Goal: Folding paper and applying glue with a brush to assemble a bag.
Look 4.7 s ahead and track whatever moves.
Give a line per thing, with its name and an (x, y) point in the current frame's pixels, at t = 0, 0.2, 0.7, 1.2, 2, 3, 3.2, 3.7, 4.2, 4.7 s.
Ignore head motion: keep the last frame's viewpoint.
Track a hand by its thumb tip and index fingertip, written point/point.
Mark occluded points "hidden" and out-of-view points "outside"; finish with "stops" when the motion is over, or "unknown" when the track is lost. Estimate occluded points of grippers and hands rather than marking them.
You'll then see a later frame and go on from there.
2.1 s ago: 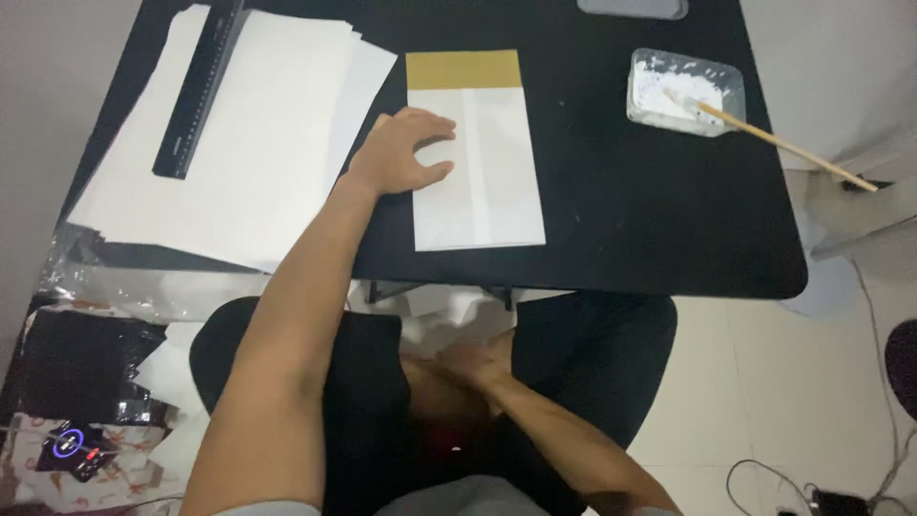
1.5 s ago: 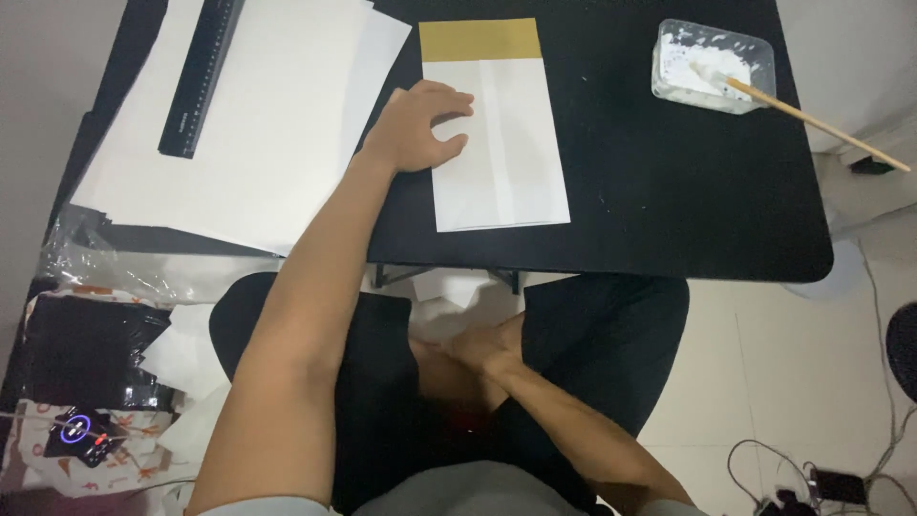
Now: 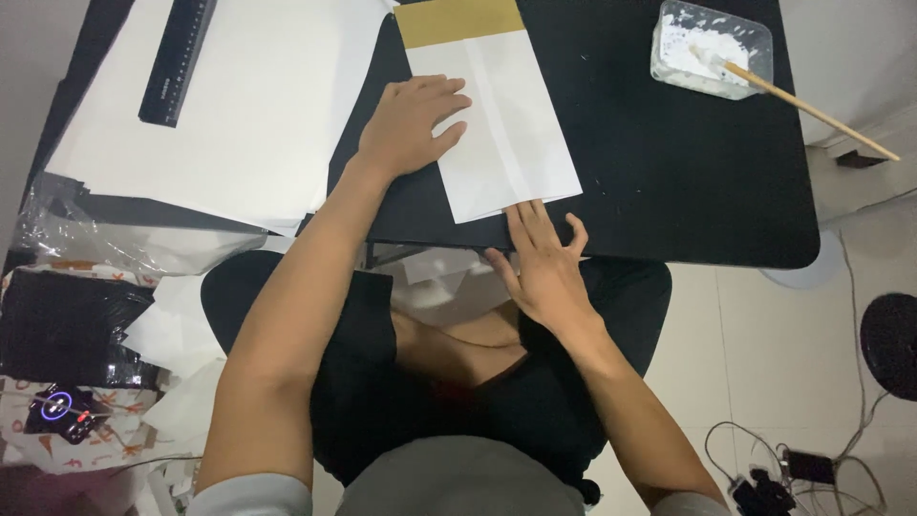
white paper bag with gold band: (486, 99) (486, 97) (487, 105) (477, 104) (477, 104) (473, 109) stops
left hand: (460, 126)/(464, 102) (459, 125)/(464, 103) (462, 136)/(465, 125) (464, 165)/(462, 164) (463, 174)/(453, 176) (456, 160)/(460, 159) (456, 157)/(458, 158) (452, 151)/(455, 149) (446, 153)/(451, 153) (448, 153)/(456, 157)
right hand: (491, 256)/(510, 206) (482, 257)/(504, 207) (462, 248)/(481, 223) (449, 241)/(475, 224) (462, 255)/(478, 235) (446, 248)/(481, 223) (456, 243)/(479, 212) (570, 129)/(566, 128) (553, 141)/(546, 138) (476, 182)/(492, 172)

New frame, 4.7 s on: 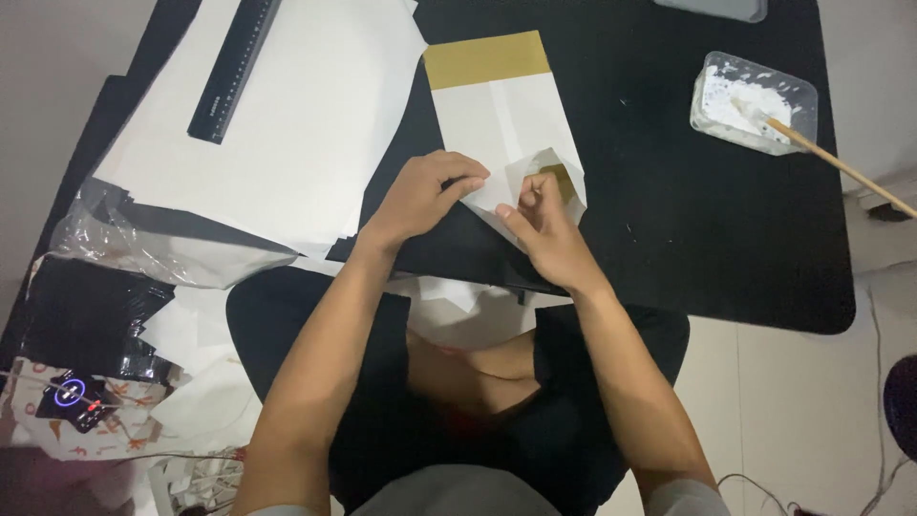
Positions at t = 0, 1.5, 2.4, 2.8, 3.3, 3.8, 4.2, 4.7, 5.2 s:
left hand: (479, 175)/(485, 179) (479, 174)/(482, 177) (472, 176)/(472, 177) (466, 167)/(470, 168) (484, 156)/(474, 149) (515, 125)/(512, 119) (467, 142)/(464, 136) (452, 172)/(453, 172) (467, 185)/(464, 189)
right hand: (504, 206)/(521, 196) (505, 219)/(512, 197) (528, 236)/(538, 203) (577, 177)/(566, 165) (573, 178)/(568, 165) (576, 180)/(570, 169) (583, 181)/(571, 171) (581, 181)/(564, 169) (540, 205)/(547, 194)

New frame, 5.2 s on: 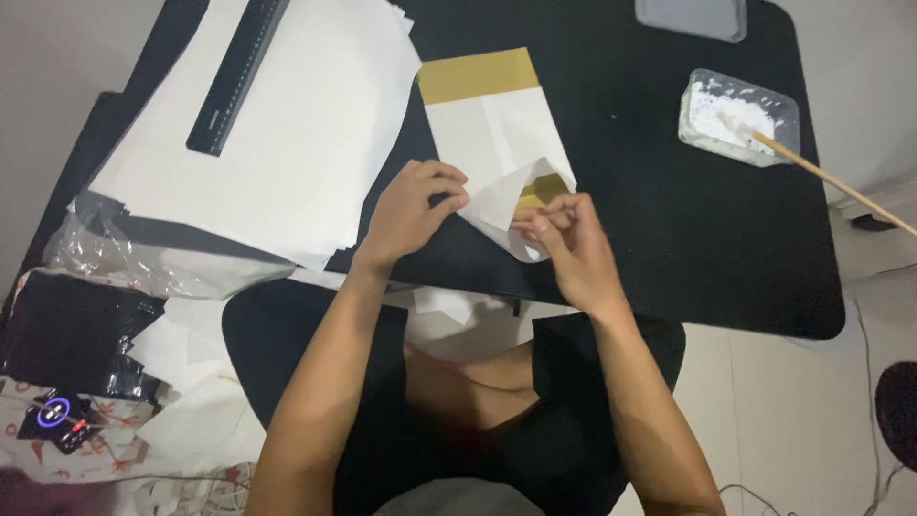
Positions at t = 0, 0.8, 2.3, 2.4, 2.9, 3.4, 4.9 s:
left hand: (465, 199)/(462, 203) (469, 194)/(466, 207) (463, 197)/(464, 208) (464, 197)/(464, 207) (463, 196)/(464, 204) (458, 187)/(461, 177) (450, 182)/(463, 176)
right hand: (537, 218)/(543, 208) (536, 198)/(531, 192) (505, 214)/(507, 189) (503, 213)/(503, 188) (507, 210)/(521, 177) (600, 186)/(586, 158) (543, 274)/(518, 260)

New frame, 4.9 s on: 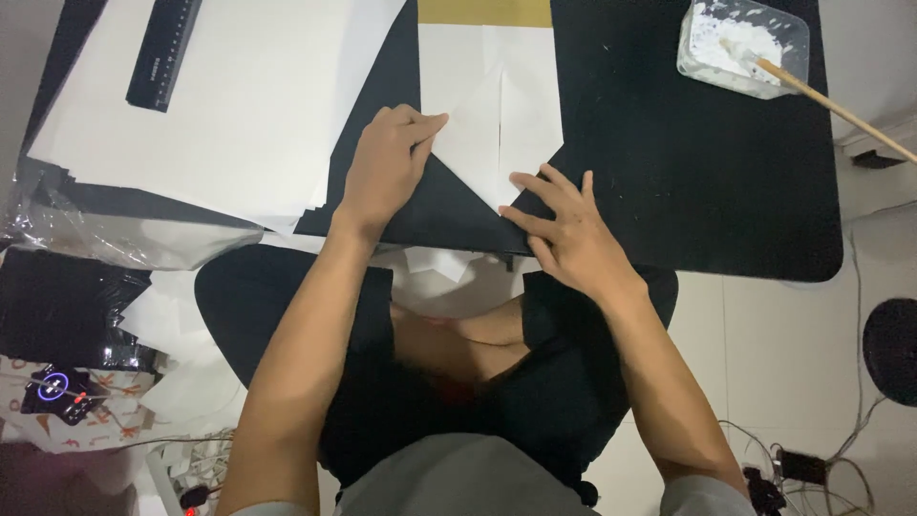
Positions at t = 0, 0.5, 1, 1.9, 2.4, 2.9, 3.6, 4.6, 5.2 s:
left hand: (429, 131)/(444, 124) (432, 131)/(442, 123) (432, 129)/(443, 125) (429, 139)/(444, 121) (429, 135)/(441, 118) (426, 135)/(440, 123) (434, 135)/(450, 137) (535, 118)/(535, 101) (514, 90)/(523, 57)
right hand: (533, 228)/(506, 215) (534, 196)/(508, 181) (450, 203)/(447, 164) (503, 240)/(508, 208) (547, 206)/(539, 177) (548, 121)/(543, 107) (543, 121)/(537, 116) (547, 137)/(548, 134) (548, 136)/(550, 138)

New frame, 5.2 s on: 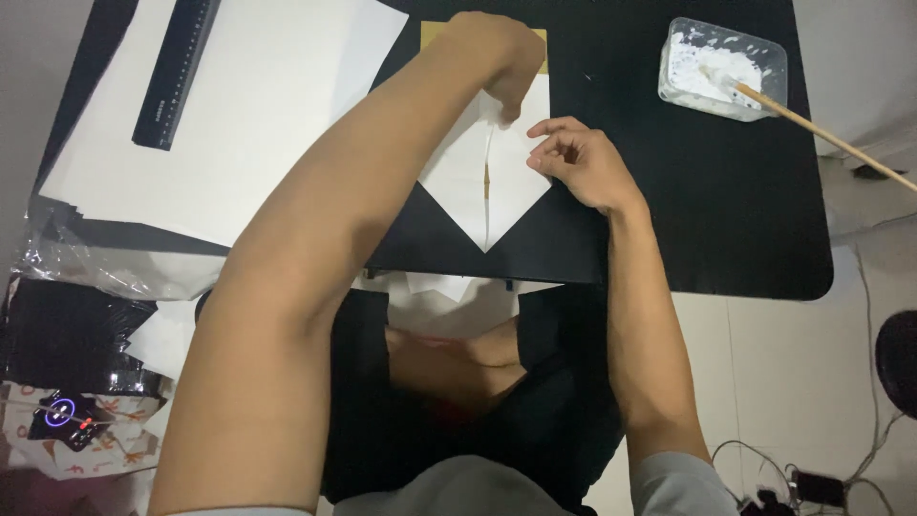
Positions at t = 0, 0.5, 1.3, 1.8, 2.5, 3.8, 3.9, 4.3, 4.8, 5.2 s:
left hand: (498, 118)/(506, 86) (499, 125)/(498, 90) (496, 109)/(503, 77) (434, 93)/(434, 90) (434, 159)/(434, 160) (432, 165)/(432, 167) (432, 165)/(432, 168) (431, 163)/(432, 165) (432, 154)/(437, 139) (466, 90)/(474, 94)
right hand: (531, 163)/(534, 164) (532, 160)/(535, 161) (534, 161)/(532, 163) (536, 163)/(537, 154) (503, 106)/(497, 93) (485, 112)/(489, 107) (483, 92)/(484, 89) (499, 100)/(497, 99) (511, 121)/(504, 117) (510, 119)/(500, 116)

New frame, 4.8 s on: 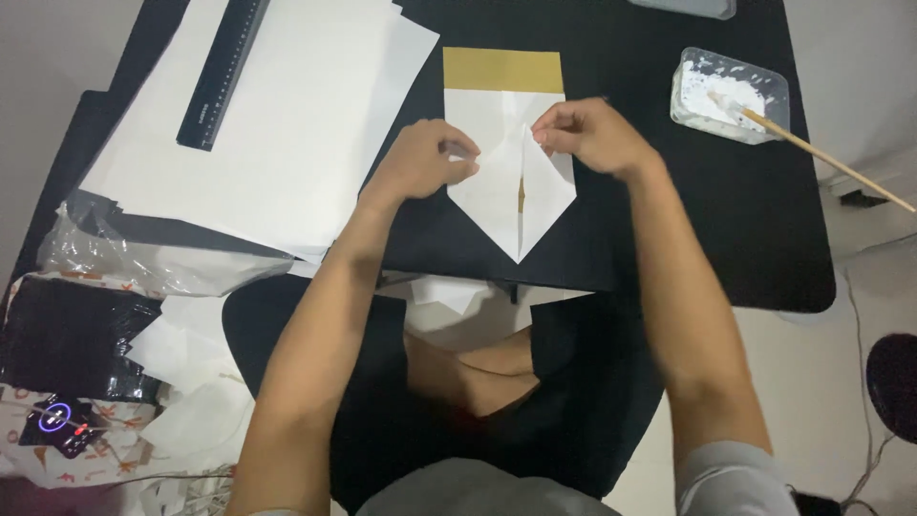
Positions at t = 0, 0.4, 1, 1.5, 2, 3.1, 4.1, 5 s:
left hand: (467, 168)/(471, 154) (502, 111)/(508, 115) (504, 126)/(513, 128) (515, 122)/(516, 126) (516, 124)/(515, 126) (504, 126)/(505, 123) (472, 178)/(477, 164) (470, 178)/(474, 157)
right hand: (541, 140)/(534, 136) (540, 138)/(531, 135) (533, 143)/(527, 140) (531, 139)/(529, 138) (528, 135)/(529, 131) (532, 130)/(529, 130) (546, 193)/(544, 180) (555, 158)/(547, 138)

